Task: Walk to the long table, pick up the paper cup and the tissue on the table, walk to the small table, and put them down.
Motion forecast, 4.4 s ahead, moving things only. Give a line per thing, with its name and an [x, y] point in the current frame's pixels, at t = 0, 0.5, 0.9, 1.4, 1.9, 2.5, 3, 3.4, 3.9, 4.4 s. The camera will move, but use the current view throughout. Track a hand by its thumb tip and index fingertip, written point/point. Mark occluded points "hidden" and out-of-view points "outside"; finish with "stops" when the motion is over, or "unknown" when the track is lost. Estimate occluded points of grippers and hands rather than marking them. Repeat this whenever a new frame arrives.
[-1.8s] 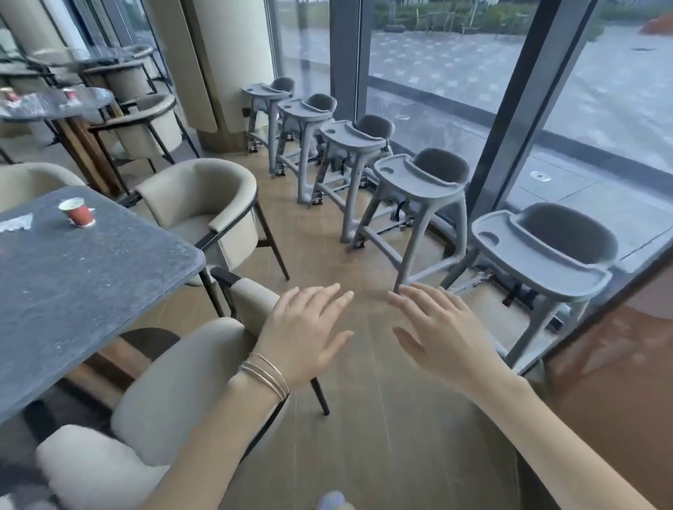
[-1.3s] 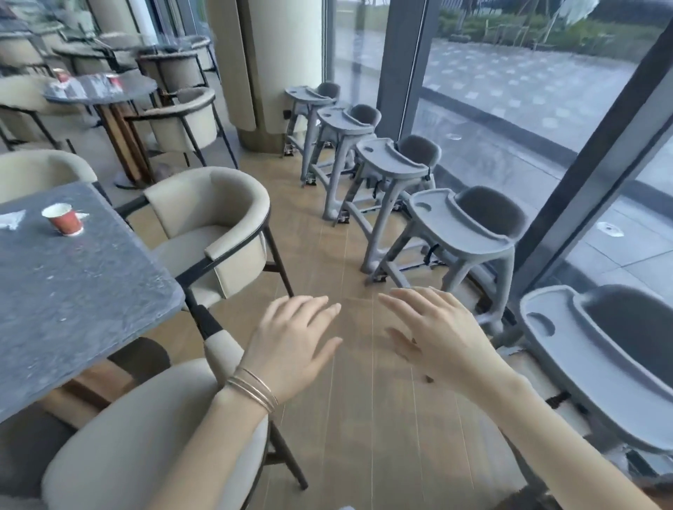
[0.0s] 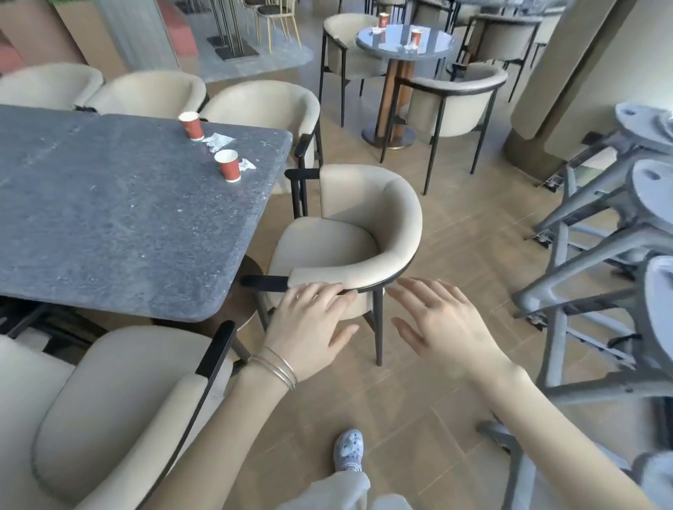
left hand: [349, 328]/[345, 298] [389, 195]/[385, 177] [444, 151]/[435, 140] [439, 124]/[428, 117] [398, 89]/[384, 88] [355, 67]/[339, 83] [326, 85]/[313, 88] [294, 84]/[282, 94] [273, 114]/[260, 114] [240, 148]/[224, 155]
right hand: [400, 324]/[396, 291] [428, 202]/[423, 180] [479, 148]/[471, 132] [467, 114]/[458, 102] [413, 80]/[402, 71] [354, 64]/[343, 59] [321, 71]/[309, 67] [286, 77]/[274, 74] [263, 94]/[252, 94] [240, 125]/[228, 129]

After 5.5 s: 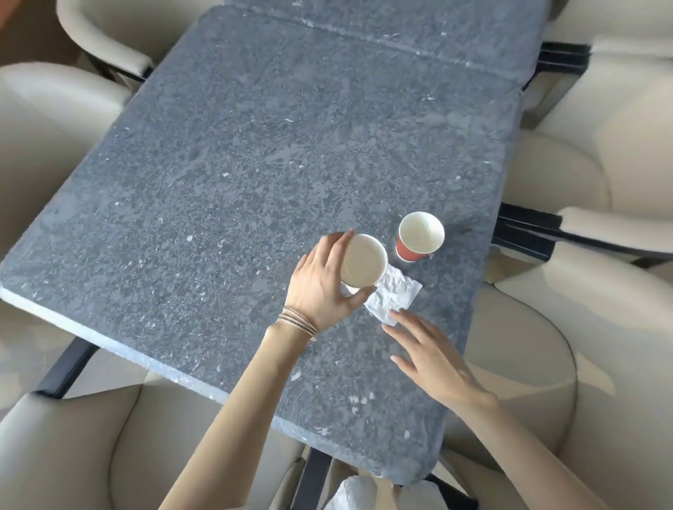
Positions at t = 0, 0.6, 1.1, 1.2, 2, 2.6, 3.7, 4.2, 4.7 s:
red paper cup: [361, 262] [443, 209] [425, 230] [424, 231] [232, 321] [223, 346] outside outside outside
red paper cup: [419, 237] [419, 237] [419, 237] [422, 236] [233, 326] [225, 350] outside outside outside
flat wrinkled white tissue: [392, 293] [392, 293] [392, 293] [392, 293] [339, 310] [283, 337] [427, 508] outside outside
small crumpled white tissue: [275, 340] [275, 340] [275, 340] [275, 340] [275, 340] [278, 356] outside outside outside
left hand: [374, 286]/[351, 231] [461, 230]/[433, 180] [437, 251]/[417, 207] [436, 251]/[417, 208] [255, 332]/[215, 302] [241, 362]/[203, 326] outside outside outside
right hand: [395, 362]/[387, 329] [439, 325]/[437, 293] [439, 323]/[437, 293] [435, 325]/[431, 295] [355, 330]/[339, 318] [282, 371]/[268, 357] outside outside outside

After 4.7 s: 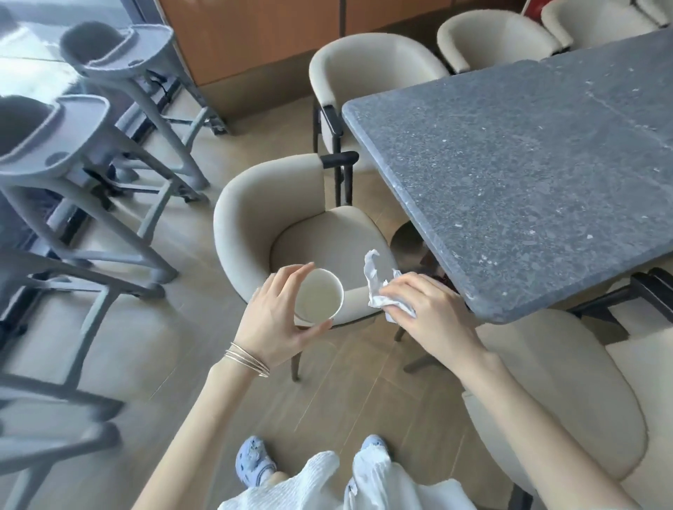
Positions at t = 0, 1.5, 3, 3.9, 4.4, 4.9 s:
red paper cup: [318, 297] [94, 139] [156, 11] outside outside outside
red paper cup: [318, 301] [94, 143] [154, 13] outside outside outside
flat wrinkled white tissue: [384, 292] [158, 146] [190, 23] outside outside outside
small crumpled white tissue: [396, 305] [172, 157] [196, 33] outside outside outside
left hand: [333, 318]/[314, 264] [104, 152]/[93, 118] [156, 20]/[160, 0] outside outside outside
right hand: [394, 306]/[387, 295] [165, 158]/[157, 150] [191, 29]/[188, 25] outside outside outside

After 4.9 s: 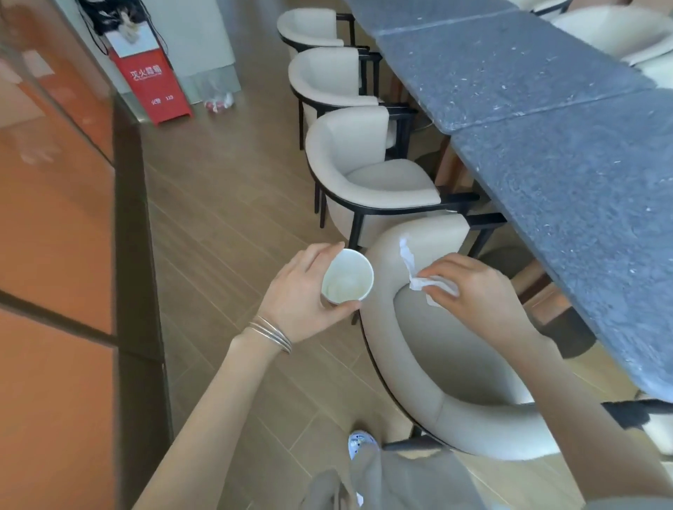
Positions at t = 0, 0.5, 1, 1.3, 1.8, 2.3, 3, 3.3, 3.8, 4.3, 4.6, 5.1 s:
red paper cup: [346, 278] [295, 181] [275, 112] [291, 94] [301, 46] [276, 16] outside outside outside outside outside outside
red paper cup: [344, 283] [293, 184] [272, 115] [289, 96] [299, 47] [275, 18] outside outside outside outside outside outside
flat wrinkled white tissue: [420, 277] [351, 191] [319, 127] [327, 109] [324, 54] [295, 24] outside outside outside outside outside outside
small crumpled white tissue: [436, 288] [360, 198] [324, 134] [331, 114] [326, 58] [297, 27] outside outside outside outside outside outside
left hand: [361, 301]/[342, 241] [301, 198]/[297, 156] [274, 125]/[284, 94] [290, 105]/[300, 79] [300, 54]/[309, 33] [274, 23]/[284, 6] outside outside outside outside outside outside
right hand: [429, 289]/[422, 284] [356, 199]/[351, 194] [322, 136]/[318, 128] [329, 117]/[326, 111] [324, 61]/[322, 54] [296, 29]/[294, 24] outside outside outside outside outside outside

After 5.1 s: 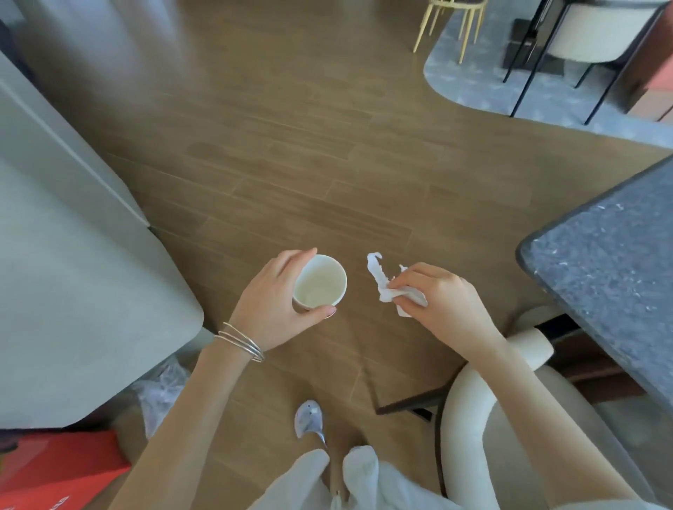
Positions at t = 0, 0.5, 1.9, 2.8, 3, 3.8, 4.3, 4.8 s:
red paper cup: [320, 282] [242, 138] [167, 9] outside outside outside outside outside
red paper cup: [319, 287] [242, 142] [169, 11] outside outside outside outside outside
flat wrinkled white tissue: [391, 289] [298, 127] [196, 3] outside outside outside outside outside
small crumpled white tissue: [407, 299] [313, 140] [206, 10] outside outside outside outside outside
left hand: [335, 306]/[316, 247] [254, 154]/[243, 117] [179, 16]/[162, 5] outside outside outside outside outside
right hand: [399, 296]/[392, 291] [311, 139]/[302, 136] [204, 12]/[200, 10] outside outside outside outside outside

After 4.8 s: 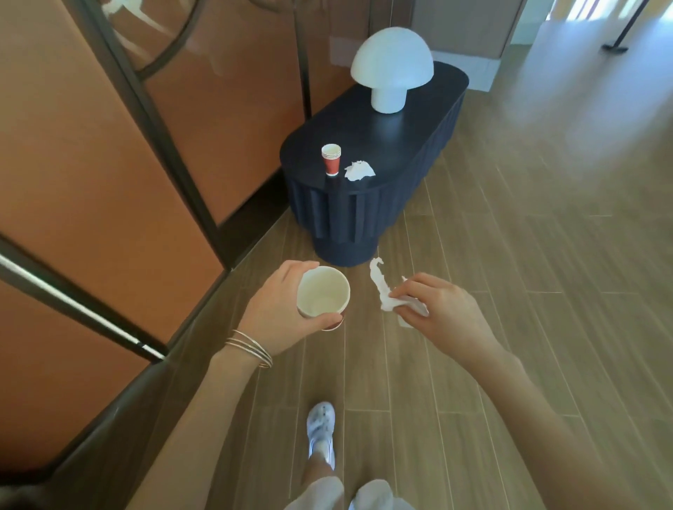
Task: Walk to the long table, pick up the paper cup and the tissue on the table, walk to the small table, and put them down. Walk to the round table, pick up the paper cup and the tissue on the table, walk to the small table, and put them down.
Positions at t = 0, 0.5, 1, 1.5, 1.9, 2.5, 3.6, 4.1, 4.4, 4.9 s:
red paper cup: [323, 293] [301, 170] [316, 131] [328, 122] [331, 137] [331, 152] [330, 152] [330, 152] hidden hidden
red paper cup: [325, 303] [303, 182] [317, 140] [328, 129] [331, 143] [331, 158] [330, 158] [330, 158] hidden hidden
flat wrinkled white tissue: [391, 298] [343, 178] [353, 137] [350, 130] [351, 150] [350, 163] [360, 164] [360, 164] hidden hidden
small crumpled white tissue: [407, 308] [354, 186] [360, 141] [357, 133] [356, 152] [355, 165] hidden hidden hidden hidden
left hand: [341, 316]/[319, 263] [311, 182]/[300, 151] [325, 134]/[317, 113] [334, 125]/[327, 107] [336, 139]/[330, 125] [334, 154]/[330, 140] [350, 127]/[361, 115] [405, 176]/[434, 170] [419, 260]/[463, 264] [513, 498]/outside
right hand: [397, 308]/[392, 299] [349, 187]/[346, 181] [357, 141]/[353, 139] [357, 134]/[351, 131] [357, 151]/[353, 150] [356, 164]/[353, 163] [374, 141]/[388, 125] [417, 203]/[446, 195] [408, 308]/[448, 316] outside

